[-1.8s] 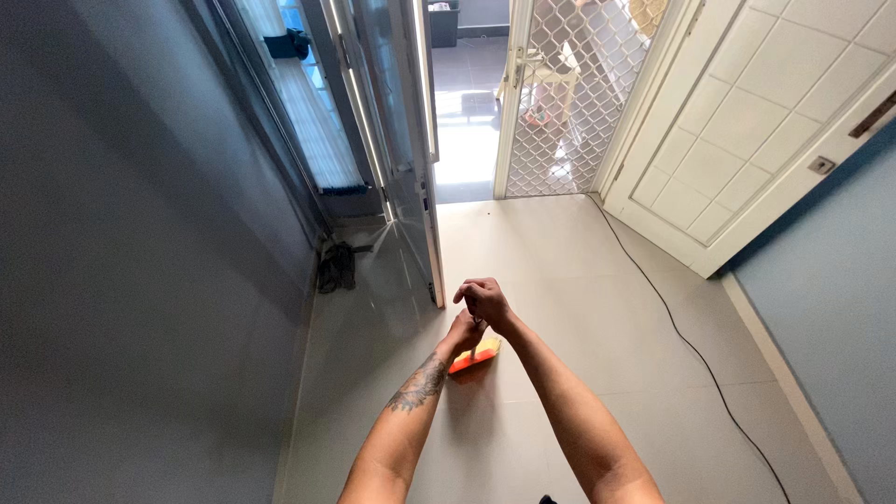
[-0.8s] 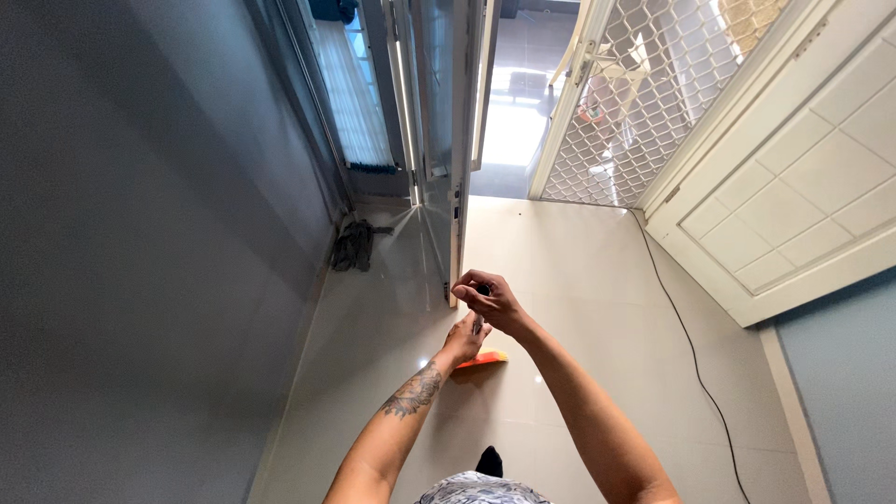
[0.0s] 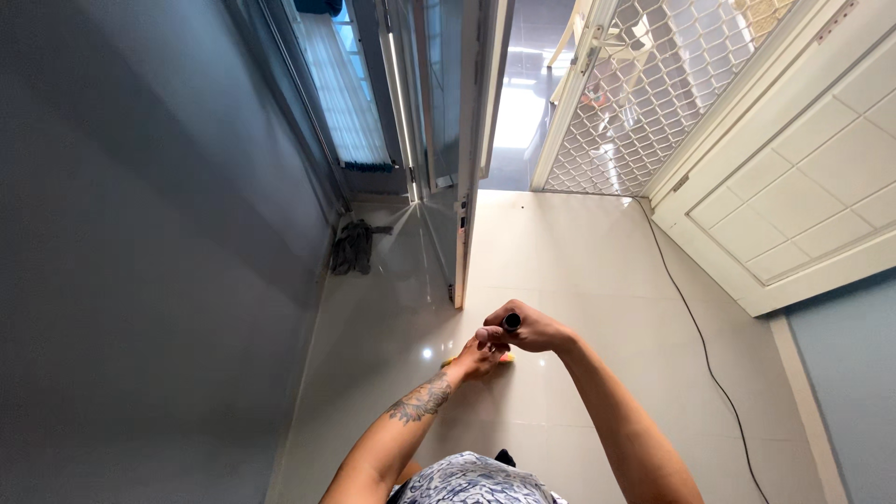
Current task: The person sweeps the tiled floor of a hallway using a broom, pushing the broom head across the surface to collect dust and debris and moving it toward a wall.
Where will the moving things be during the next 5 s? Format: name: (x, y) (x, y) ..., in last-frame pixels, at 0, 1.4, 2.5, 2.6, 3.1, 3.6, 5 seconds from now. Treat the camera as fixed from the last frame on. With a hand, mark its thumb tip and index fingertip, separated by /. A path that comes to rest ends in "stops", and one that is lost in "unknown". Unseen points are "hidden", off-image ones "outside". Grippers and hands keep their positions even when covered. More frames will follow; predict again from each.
broom with gray handle and orange-yellow head: (491, 344) (532, 383) (516, 371) (522, 375) (431, 391) (566, 372) (429, 416)
left hand: (505, 347)/(507, 341) (559, 393)/(547, 393) (532, 386)/(524, 380) (537, 389)/(527, 383) (454, 398)/(451, 389) (571, 380)/(566, 379) (445, 418)/(436, 411)
right hand: (479, 333)/(485, 345) (600, 362)/(602, 395) (560, 368)/(554, 394) (591, 371)/(580, 399) (503, 370)/(501, 394) (616, 372)/(617, 398) (506, 405)/(505, 427)

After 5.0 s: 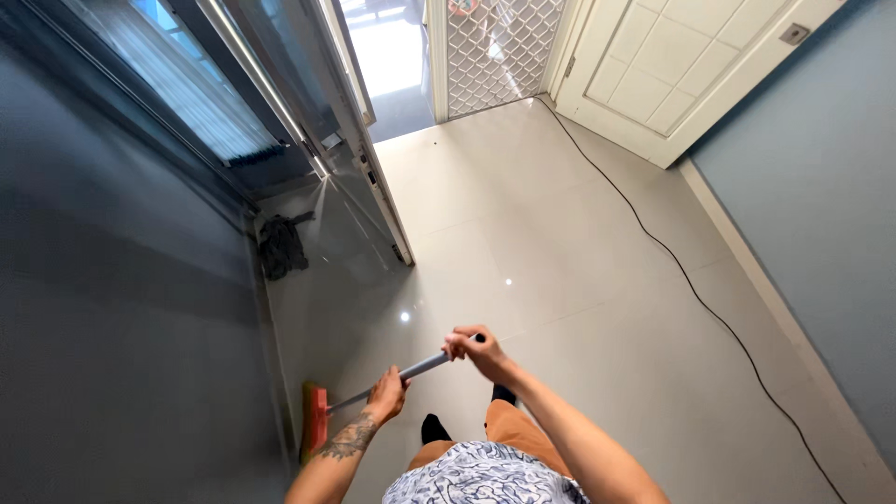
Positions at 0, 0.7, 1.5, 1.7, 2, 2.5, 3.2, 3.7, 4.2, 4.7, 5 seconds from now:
broom with gray handle and orange-yellow head: (389, 379) (463, 357) (505, 308) (501, 296) (444, 304) (517, 234) (520, 219) (556, 179) (550, 175) (588, 135) (558, 165)
left hand: (413, 374)/(402, 371) (480, 357)/(473, 351) (519, 300)/(518, 295) (512, 293)/(506, 297) (462, 305)/(450, 304) (533, 234)/(520, 240) (529, 219)/(521, 214) (557, 184)/(548, 183) (555, 177)/(545, 179) (586, 137)/(576, 153) (562, 171)/(547, 178)
right hand: (449, 335)/(456, 355) (493, 353)/(514, 370) (512, 275)/(536, 294) (526, 253)/(549, 279) (490, 259)/(502, 279) (535, 174)/(555, 198) (558, 152)/(574, 172) (589, 98)/(607, 119) (581, 119)/(601, 134) (633, 52)/(652, 70) (610, 102)/(625, 117)

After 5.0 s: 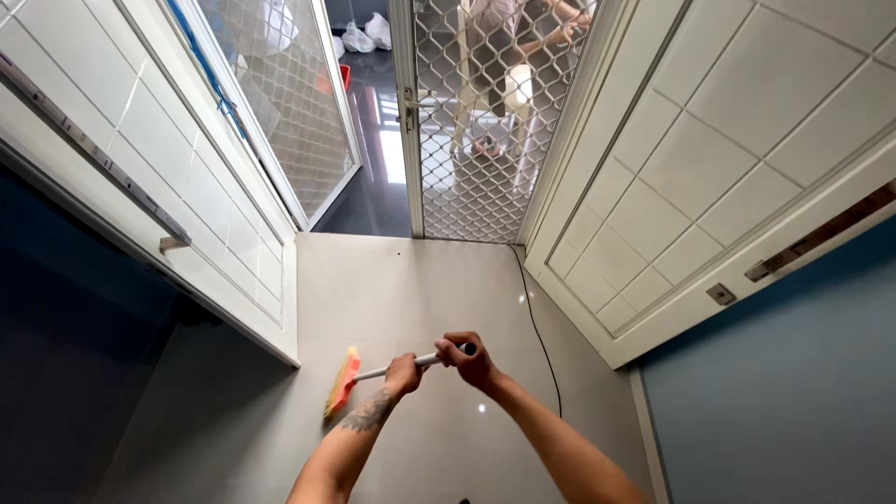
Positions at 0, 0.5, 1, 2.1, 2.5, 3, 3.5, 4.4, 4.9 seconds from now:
broom with gray handle and orange-yellow head: (400, 367) (483, 364) (417, 346) (476, 340) (589, 351) (514, 365) (585, 371) (510, 378) (517, 371)
left hand: (431, 362)/(418, 362) (505, 353)/(498, 352) (442, 346)/(429, 343) (491, 341)/(485, 338) (594, 353)/(585, 357) (526, 365)/(510, 360) (597, 370)/(597, 352) (528, 369)/(517, 375) (524, 355)/(519, 360)
right hand: (438, 339)/(451, 359) (492, 325)/(517, 346) (454, 302)/(465, 324) (523, 307)/(535, 326) (620, 318)/(630, 337) (567, 332)/(576, 359) (565, 332)/(582, 355) (534, 344)/(551, 367) (527, 328)/(549, 348)

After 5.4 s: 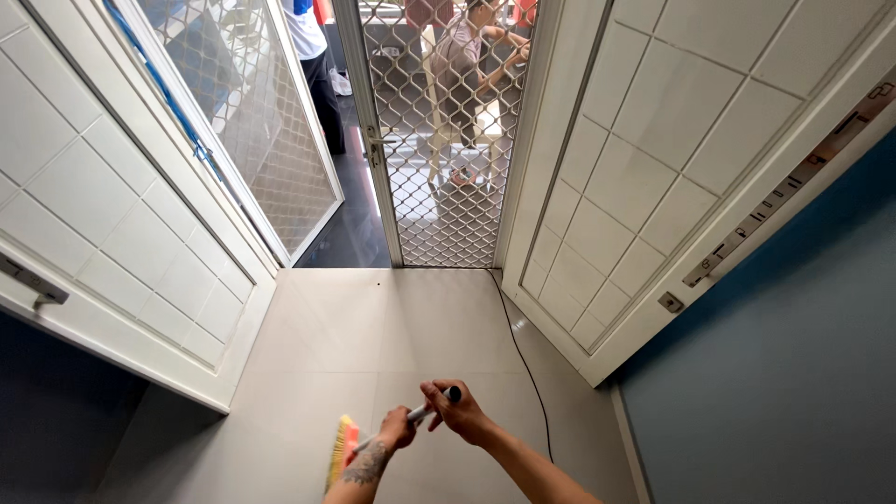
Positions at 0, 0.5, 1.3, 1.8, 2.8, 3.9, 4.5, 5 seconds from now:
broom with gray handle and orange-yellow head: (398, 426) (474, 411) (482, 421) (513, 395) (543, 408) (498, 400) (573, 432) (514, 416)
left hand: (424, 413)/(417, 413) (488, 398)/(485, 387) (507, 412)/(499, 414) (539, 391)/(524, 392) (563, 403)/(546, 408) (516, 404)/(511, 395) (597, 434)/(587, 425) (530, 419)/(519, 413)
right hand: (423, 381)/(430, 407) (442, 369)/(474, 389) (502, 387)/(522, 406) (568, 352)/(583, 371) (591, 362)/(599, 388) (585, 360)/(579, 382) (632, 393)/(639, 423) (597, 387)/(601, 411)

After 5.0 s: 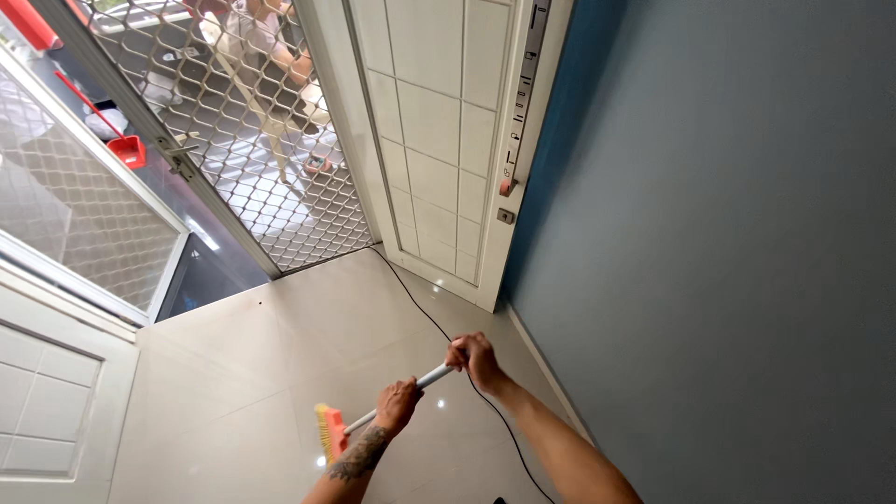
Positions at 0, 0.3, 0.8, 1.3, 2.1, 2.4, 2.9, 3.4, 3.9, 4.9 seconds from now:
broom with gray handle and orange-yellow head: (400, 395) (444, 397) (434, 399) (390, 429) (325, 432) (403, 414) (413, 416) (403, 454) (375, 467) (357, 502)
left hand: (425, 389)/(414, 387) (468, 390)/(459, 387) (459, 389)/(446, 387) (420, 419)/(411, 417) (364, 421)/(354, 415) (431, 406)/(426, 401) (435, 405)/(429, 405) (432, 430)/(417, 428) (390, 438)/(387, 434) (386, 466)/(386, 452)
right hand: (459, 339)/(468, 359) (488, 345)/(499, 367) (453, 348)/(465, 377) (428, 368)/(435, 394) (362, 375)/(372, 399) (419, 372)/(426, 399) (435, 380)/(452, 404) (404, 410)/(416, 433) (324, 439)/(353, 454) (286, 488)/(328, 500)

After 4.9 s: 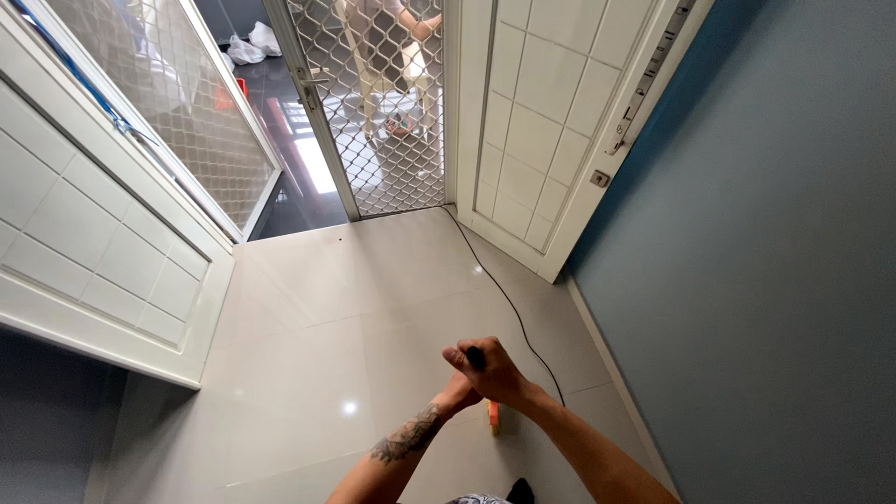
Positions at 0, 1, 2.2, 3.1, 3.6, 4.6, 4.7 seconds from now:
broom with gray handle and orange-yellow head: (483, 386) (499, 404) (591, 363) (644, 408) (649, 436) (614, 440) (650, 474)
left hand: (494, 372)/(493, 361) (517, 396)/(519, 378) (590, 376)/(589, 369) (636, 423)/(640, 422) (649, 453)/(647, 448) (621, 463)/(610, 446) (648, 492)/(639, 482)
right hand: (446, 350)/(479, 366) (485, 361)/(498, 382) (657, 348)/(654, 382) (697, 387)/(690, 423) (718, 462)/(710, 490) (696, 465)/(679, 494) (727, 485)/outside

